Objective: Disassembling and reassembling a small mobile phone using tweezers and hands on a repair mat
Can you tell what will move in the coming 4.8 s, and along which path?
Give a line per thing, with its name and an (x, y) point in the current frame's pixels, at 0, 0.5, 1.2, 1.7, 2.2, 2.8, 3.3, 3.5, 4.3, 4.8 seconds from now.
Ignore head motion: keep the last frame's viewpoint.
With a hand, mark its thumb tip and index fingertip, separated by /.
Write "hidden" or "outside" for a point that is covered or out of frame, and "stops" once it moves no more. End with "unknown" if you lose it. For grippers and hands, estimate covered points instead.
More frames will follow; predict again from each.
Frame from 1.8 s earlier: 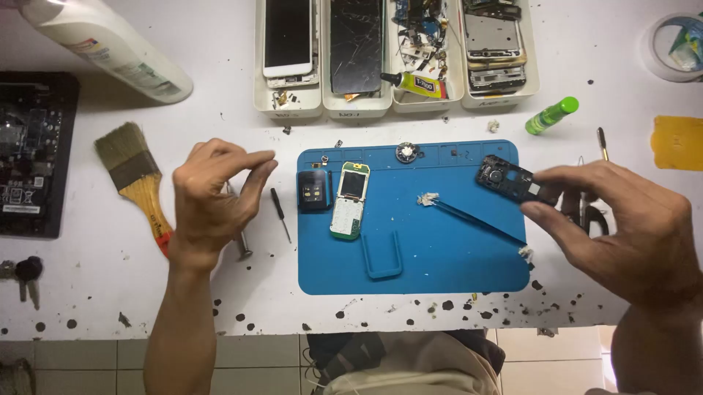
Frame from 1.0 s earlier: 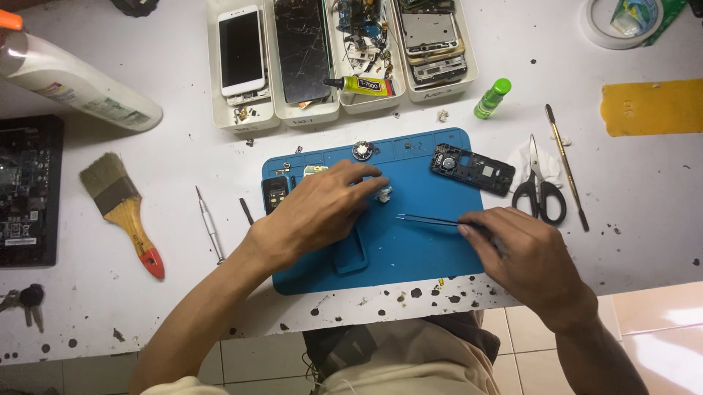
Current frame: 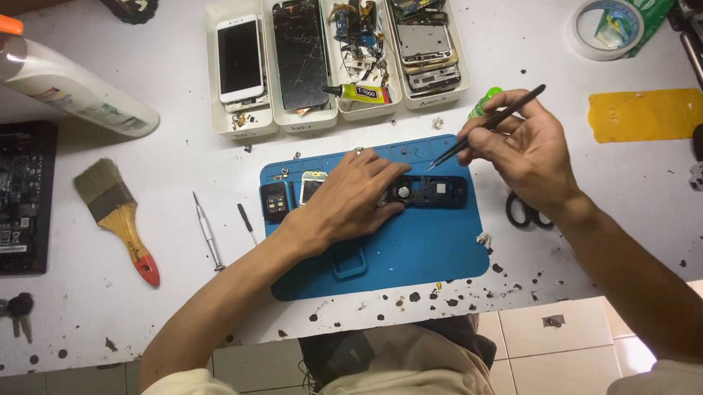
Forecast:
black phone inner housing: (425, 191) (403, 193) (399, 192) (398, 189) (391, 191) (389, 193) (387, 193) (383, 197) (313, 194) (340, 204)
black tweezers: (488, 126) (433, 145) (430, 147) (431, 174) (455, 158) (439, 154) (444, 166) (436, 173) (399, 190) (451, 154)
small white tissue wad: hidden hidden hidden hidden hidden hidden hidden hidden (357, 196) (392, 173)
left hand: (401, 211)/(408, 167) (372, 208)/(371, 190) (369, 205)/(367, 197) (371, 205)/(370, 193) (367, 191)/(370, 187) (371, 189)/(371, 186) (365, 186)/(370, 162) (370, 192)/(374, 163) (293, 176)/(319, 148) (332, 192)/(343, 166)
right hand: (472, 138)/(480, 113) (416, 160)/(422, 140) (411, 160)/(414, 147) (411, 186)/(418, 178) (435, 168)/(443, 161) (428, 168)/(428, 158) (435, 178)/(440, 168) (428, 187)/(432, 178) (390, 207)/(381, 191) (437, 165)/(434, 155)

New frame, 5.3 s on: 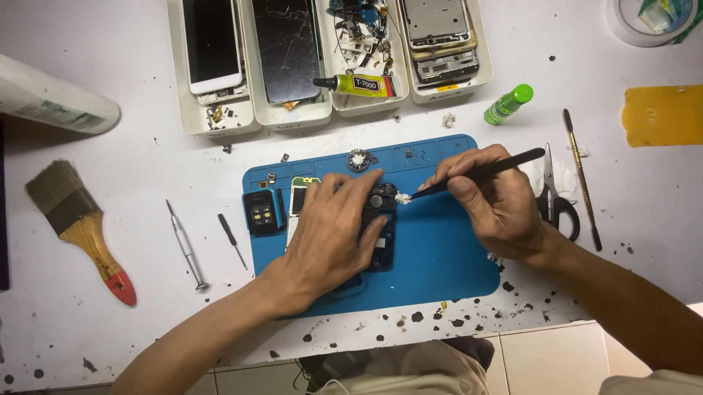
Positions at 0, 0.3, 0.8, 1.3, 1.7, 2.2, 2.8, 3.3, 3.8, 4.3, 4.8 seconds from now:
black tweezers: (478, 173) (472, 167) (427, 168) (401, 204) (434, 144) (397, 218) (418, 178) (413, 195) (422, 166) (420, 169) (401, 220)
small white tissue wad: (403, 199) (398, 191) (376, 196) (371, 198) (382, 189) (370, 197) (372, 198) stops
left hand: (384, 219)/(379, 173) (372, 251)/(363, 208) (385, 277)/(376, 238) (387, 273)/(373, 236) (388, 276)/(374, 238) (387, 270)/(373, 237) (388, 274)/(374, 236) (388, 274)/(374, 237) (387, 273)/(375, 237) (387, 274)/(375, 237) (389, 269)/(373, 238)
right hand: (455, 184)/(453, 171) (450, 180)/(446, 165) (404, 184)/(402, 170) (384, 204)/(382, 193) (414, 154)/(415, 151) (387, 230)/(376, 215) (395, 192)/(396, 181) (390, 207)/(391, 195) (399, 181)/(398, 173) (397, 183)/(394, 179) (395, 214)/(382, 216)

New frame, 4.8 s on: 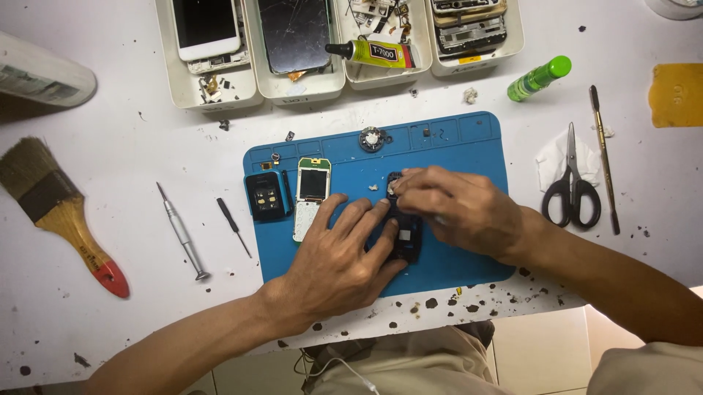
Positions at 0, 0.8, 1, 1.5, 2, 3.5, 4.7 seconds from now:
black tweezers: (423, 206) (451, 173) (433, 188) (446, 162) (452, 148) (475, 131) (467, 149)
small white tissue wad: (392, 188) (391, 186) (389, 188) (390, 185) (392, 187) (406, 176) (398, 191)
right hand: (416, 200)/(404, 202) (427, 184)/(426, 174) (415, 194)/(414, 187) (422, 176)/(422, 165) (427, 162)/(425, 155) (454, 142)/(447, 134) (442, 167)/(437, 151)

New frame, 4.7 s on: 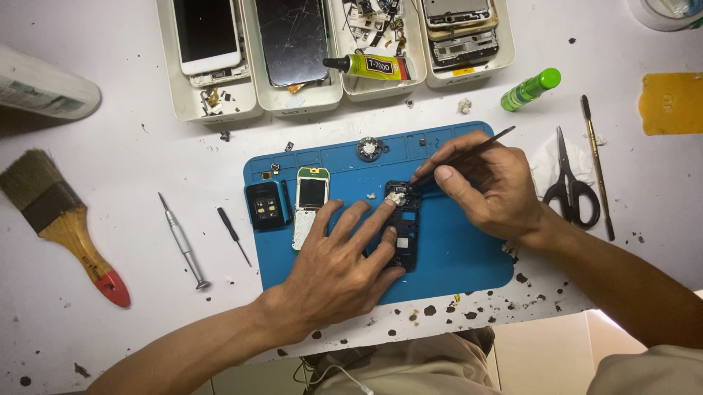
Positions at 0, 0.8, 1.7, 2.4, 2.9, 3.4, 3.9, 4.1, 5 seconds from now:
black tweezers: (461, 157) (446, 207) (420, 206) (450, 149) (463, 141) (440, 164) (432, 205) (465, 150) (445, 185)
small white tissue wad: (395, 199) (389, 197) hidden (392, 180) (398, 180) (391, 184) (394, 187) (398, 179) (387, 211)
right hand: (438, 174)/(432, 159) (419, 215)/(410, 203) (409, 203)/(395, 195) (425, 161)/(415, 158) (437, 155)/(427, 153) (416, 181)/(401, 174) (412, 207)/(402, 199) (438, 164)/(428, 158) (420, 202)/(408, 196)

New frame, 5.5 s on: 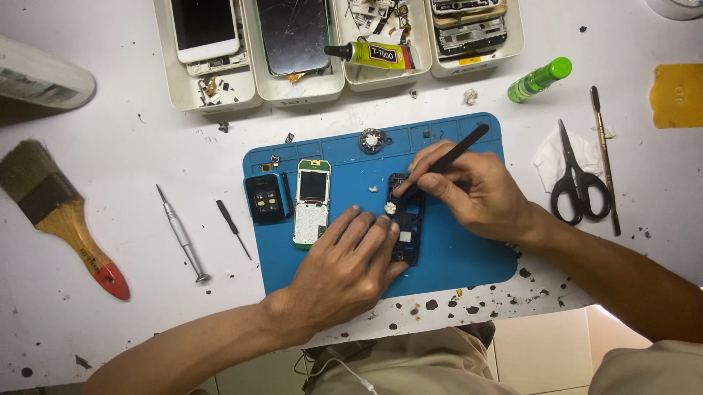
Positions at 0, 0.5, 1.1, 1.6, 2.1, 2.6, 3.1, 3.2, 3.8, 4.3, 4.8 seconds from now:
black tweezers: (442, 163) (446, 152) (467, 136) (481, 127) (462, 146) (459, 175) (459, 165) (457, 162) (464, 163) (471, 153) (486, 135)
small white tissue wad: (390, 208) (392, 196) (402, 185) (417, 180) (402, 187) (389, 182) (389, 182) (388, 181) (390, 186) (389, 186) (381, 194)
left hand: (410, 261)/(395, 226) (411, 263)/(394, 226) (410, 264)/(395, 226) (414, 262)/(387, 228) (409, 261)/(392, 234) (410, 259)/(391, 234) (409, 260)/(390, 235) (409, 261)/(388, 236) (394, 200)/(385, 177) (382, 196)/(386, 185) (380, 196)/(375, 189)
right hand: (420, 182)/(401, 191) (426, 168)/(411, 170) (447, 152)/(432, 146) (458, 141)/(447, 144) (434, 164)/(424, 157) (428, 187)/(418, 176) (432, 180)/(419, 165) (429, 177)/(417, 164) (437, 179)/(427, 165) (449, 168)/(432, 159) (467, 146)/(451, 140)

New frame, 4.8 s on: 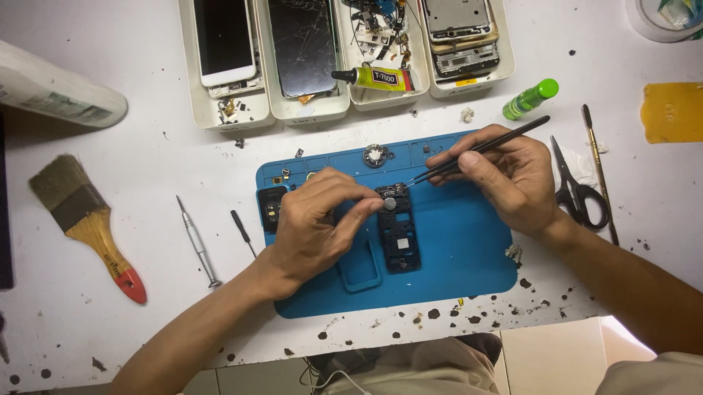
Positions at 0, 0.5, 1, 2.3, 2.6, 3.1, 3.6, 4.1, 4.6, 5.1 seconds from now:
black tweezers: (479, 150) (476, 175) (467, 197) (446, 197) (438, 213) (437, 196) (446, 181) (438, 203) (443, 183) (448, 170)
small white tissue wad: (382, 204) (384, 213) (382, 213) (387, 192) (385, 193) (386, 189) (384, 191) (382, 188) (379, 186) (384, 181)
left hand: (381, 205)/(377, 199) (394, 220)/(382, 213) (393, 218)/(381, 209) (393, 246)/(389, 213) stops
right hand: (462, 160)/(448, 155) (459, 189)/(444, 178) (443, 211)/(431, 199) (418, 194)/(408, 196) (410, 208)/(400, 211) (421, 196)/(411, 195) (420, 185)/(410, 184) (411, 201)/(402, 202) (416, 184)/(406, 185) (421, 174)/(409, 175)

